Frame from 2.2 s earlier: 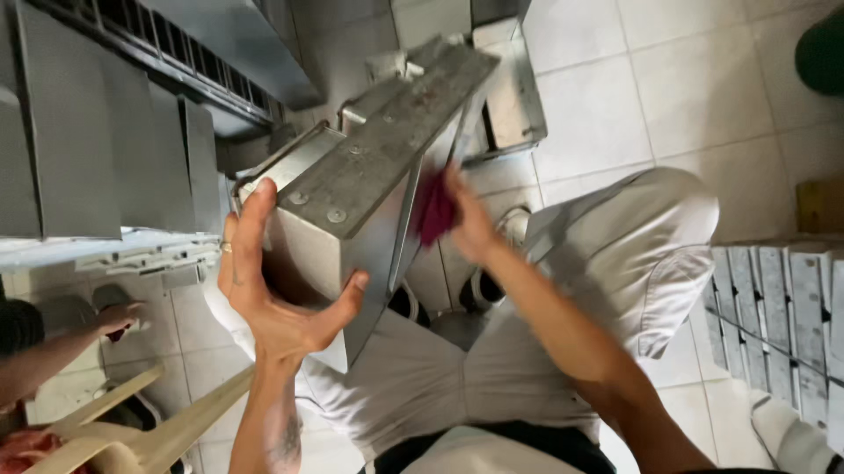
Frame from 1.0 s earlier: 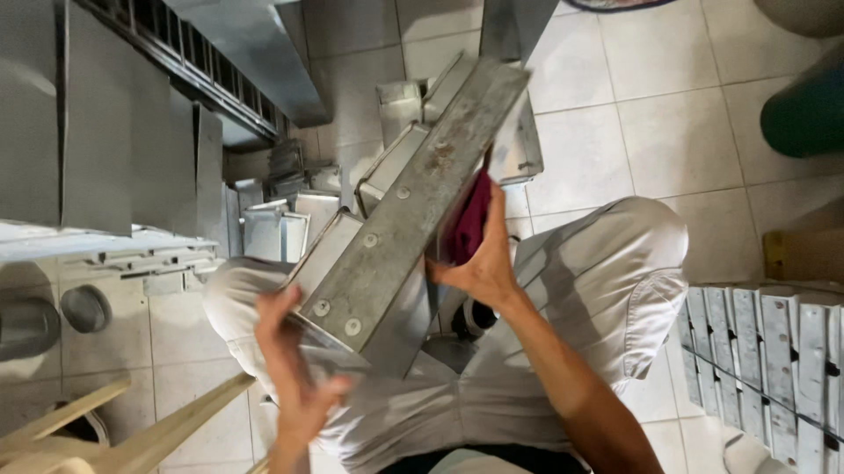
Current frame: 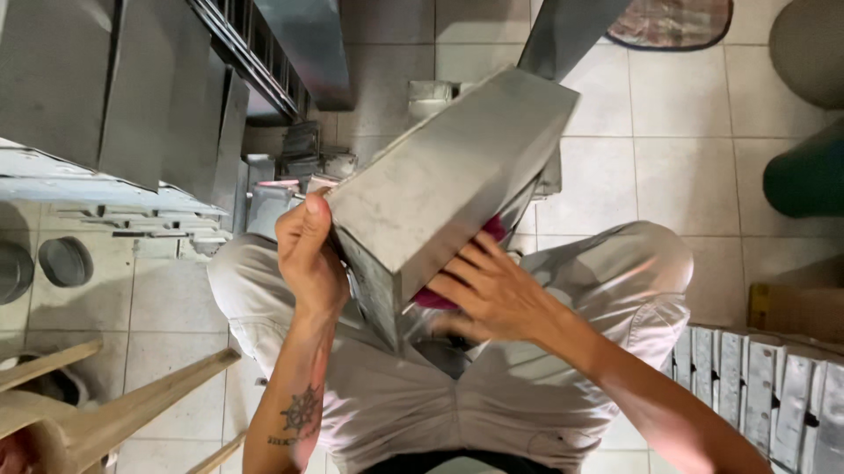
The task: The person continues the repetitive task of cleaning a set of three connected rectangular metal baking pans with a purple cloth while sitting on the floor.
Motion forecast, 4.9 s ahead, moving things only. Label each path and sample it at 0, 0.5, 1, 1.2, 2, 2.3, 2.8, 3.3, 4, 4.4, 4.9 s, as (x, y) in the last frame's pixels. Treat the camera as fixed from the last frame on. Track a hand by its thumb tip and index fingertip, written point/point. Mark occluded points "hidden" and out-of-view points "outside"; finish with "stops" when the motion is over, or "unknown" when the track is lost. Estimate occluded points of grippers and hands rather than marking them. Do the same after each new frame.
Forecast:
three connected metal baking pans: (442, 204) (443, 213) (452, 213) (469, 195) (479, 247) (490, 266) (475, 283) (463, 263) (424, 207) (421, 198) (415, 194)
purple cloth: (458, 266) (473, 246) (572, 225) (466, 236) (569, 146) (533, 200) (587, 214) (665, 128) (483, 201) (489, 186) (464, 244)
left hand: (316, 203)/(347, 224) (319, 247)/(339, 260) (331, 247)/(352, 260) (367, 244)/(382, 252) (377, 275)/(391, 293) (397, 276)/(403, 300) (377, 282)/(377, 297) (313, 270)/(305, 304) (316, 241)/(345, 260) (306, 263)/(329, 253) (289, 296)/(292, 277)
right hand: (429, 332)/(426, 290) (404, 353)/(403, 277) (637, 234)/(614, 211) (458, 314)/(440, 275) (586, 119)/(543, 123) (478, 220)/(476, 211) (520, 200)/(550, 222) (765, 61)/(741, 81) (479, 221)/(473, 155) (483, 194)/(513, 135) (467, 250)/(474, 215)

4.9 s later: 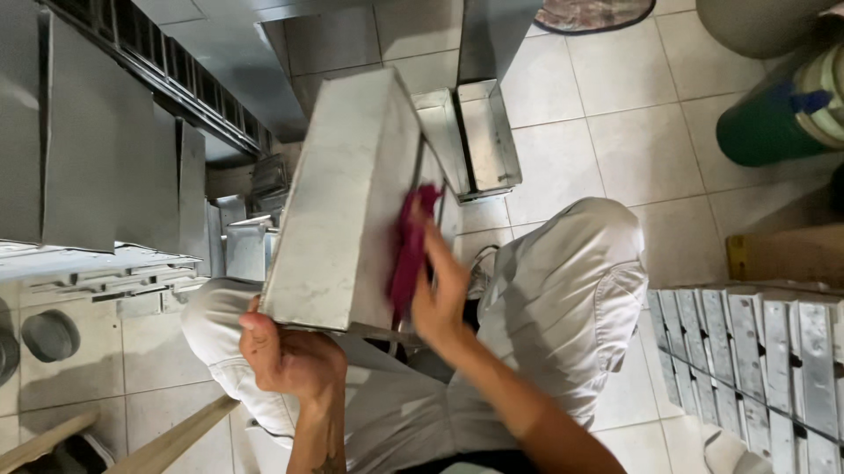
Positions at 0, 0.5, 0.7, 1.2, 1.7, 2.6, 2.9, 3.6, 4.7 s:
three connected metal baking pans: (363, 211) (376, 226) (378, 222) (372, 230) (375, 247) (420, 238) (425, 227) (399, 238) (399, 226)
purple cloth: (411, 250) (420, 306) (434, 241) (456, 249) (516, 296) (452, 203) (461, 188) (468, 199) (379, 257)
left hand: (251, 329)/(254, 309) (248, 315)/(271, 302) (250, 313)/(271, 299) (275, 279)/(291, 271) (273, 201)/(303, 198) (370, 162)/(375, 168) (383, 222)/(380, 208) (383, 229)/(377, 216) (368, 232)/(378, 212)
right hand: (416, 256)/(416, 221) (420, 321)/(398, 268) (431, 258)/(448, 257) (509, 226)/(495, 242) (579, 275)/(539, 268) (428, 210)/(456, 214) (441, 195)/(461, 198) (478, 192)/(490, 189) (376, 269)/(375, 259)

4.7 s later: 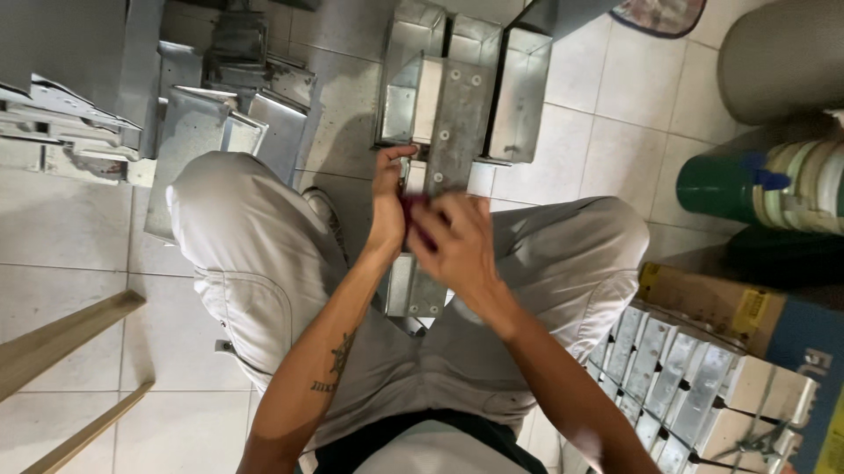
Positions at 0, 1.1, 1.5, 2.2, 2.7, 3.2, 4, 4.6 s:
three connected metal baking pans: (439, 182) (437, 189) (435, 187) (433, 184) (441, 173) (445, 170) (429, 187) (435, 200)
purple cloth: (419, 217) (441, 86) (457, 128) (460, 187) (432, 259) (446, 254) (447, 259) (496, 171)
left hand: (401, 176)/(418, 155) (430, 171)/(410, 146) (436, 167)/(415, 141) (428, 161)/(413, 142) (435, 148)/(416, 130) (436, 143)/(416, 123) (417, 167)/(407, 143) (387, 182)/(394, 161)
right hand: (411, 229)/(413, 218) (430, 86)/(439, 73) (448, 116)/(460, 109) (453, 178)/(463, 173) (423, 279)/(424, 270) (435, 253)/(443, 244) (474, 260)/(481, 249) (489, 204)/(470, 171)

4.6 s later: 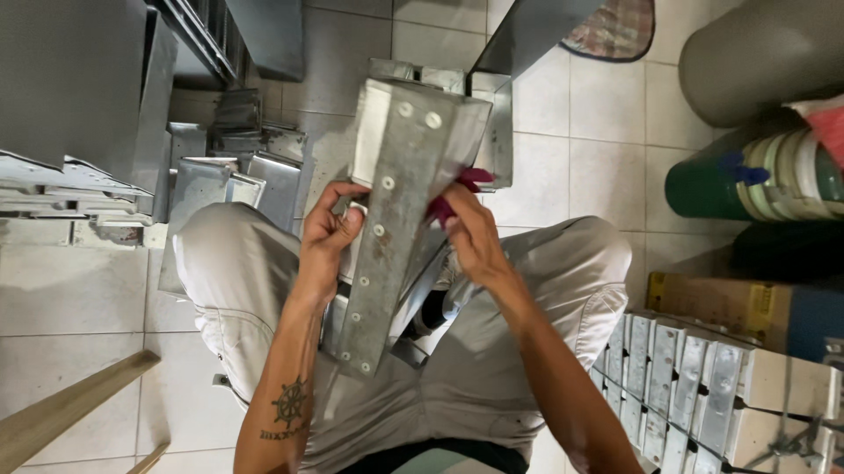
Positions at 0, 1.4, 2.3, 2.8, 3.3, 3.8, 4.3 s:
three connected metal baking pans: (402, 224) (407, 229) (384, 206) (389, 210) (400, 205) (414, 214) (410, 214)
purple cloth: (456, 194) (449, 232) (453, 281) (442, 264) (451, 278) (467, 260) (463, 268)
left hand: (356, 213)/(363, 195) (373, 218)/(387, 197) (323, 201)/(333, 185) (325, 204)/(331, 190) (317, 201)/(324, 187) (345, 212)/(350, 197) (341, 209)/(344, 195)
right hand: (454, 223)/(434, 196) (438, 283)/(413, 228) (452, 298)/(455, 280) (426, 295)/(434, 254) (465, 295)/(451, 281) (428, 296)/(429, 272) (416, 332)/(412, 269)

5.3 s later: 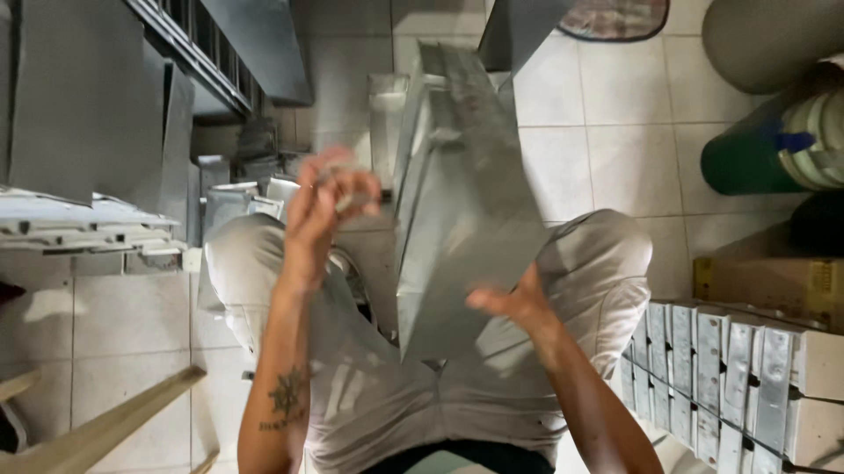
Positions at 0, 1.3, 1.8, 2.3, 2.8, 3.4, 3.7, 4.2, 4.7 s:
three connected metal baking pans: (462, 211) (387, 231) (385, 229) (390, 224) (405, 228) (439, 241) (460, 256) (499, 222) (471, 211)
purple cloth: hidden (402, 263) (412, 264) (390, 250) (423, 151) (491, 192) (511, 204) (535, 219) (506, 225)
left hand: (325, 195)/(348, 157) (348, 227)/(412, 207) (337, 224)/(409, 208) (330, 221)/(395, 205) (386, 218)/(397, 205) (430, 238)/(433, 235) (455, 244)/(480, 223) (351, 225)/(365, 222) (375, 257)/(402, 250)
right hand: (475, 322)/(494, 251) (384, 322)/(382, 317) (404, 323)/(386, 305) (396, 268)/(400, 259) (428, 177)/(445, 140) (518, 190)/(454, 182) (514, 231)/(488, 218) (630, 249)/(616, 231) (600, 245)/(587, 227)

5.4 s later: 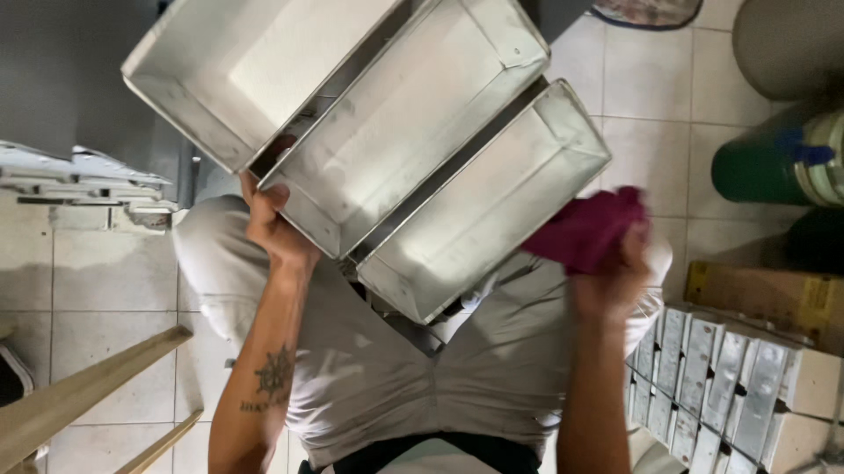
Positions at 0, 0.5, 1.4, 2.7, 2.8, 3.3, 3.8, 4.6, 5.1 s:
three connected metal baking pans: (396, 125) (392, 138) (382, 145) (396, 149) (396, 149) (383, 157) (388, 157) stops
purple cloth: (589, 230) (435, 251) (406, 270) (447, 261) (447, 263) (478, 225) (432, 263) (423, 264) (445, 245)
left hand: (286, 200)/(273, 149) (304, 211)/(217, 132) (293, 191)/(217, 124) (277, 186)/(241, 132) (274, 186)/(254, 140) (283, 187)/(221, 120) (322, 188)/(243, 123) stops
right hand: (643, 227)/(625, 208) (394, 303)/(375, 280) (405, 288)/(409, 257) (400, 294)/(369, 265) (407, 288)/(363, 260) (447, 264)/(448, 241) (452, 311)/(417, 271) (433, 313)/(408, 281) (449, 295)/(437, 265)

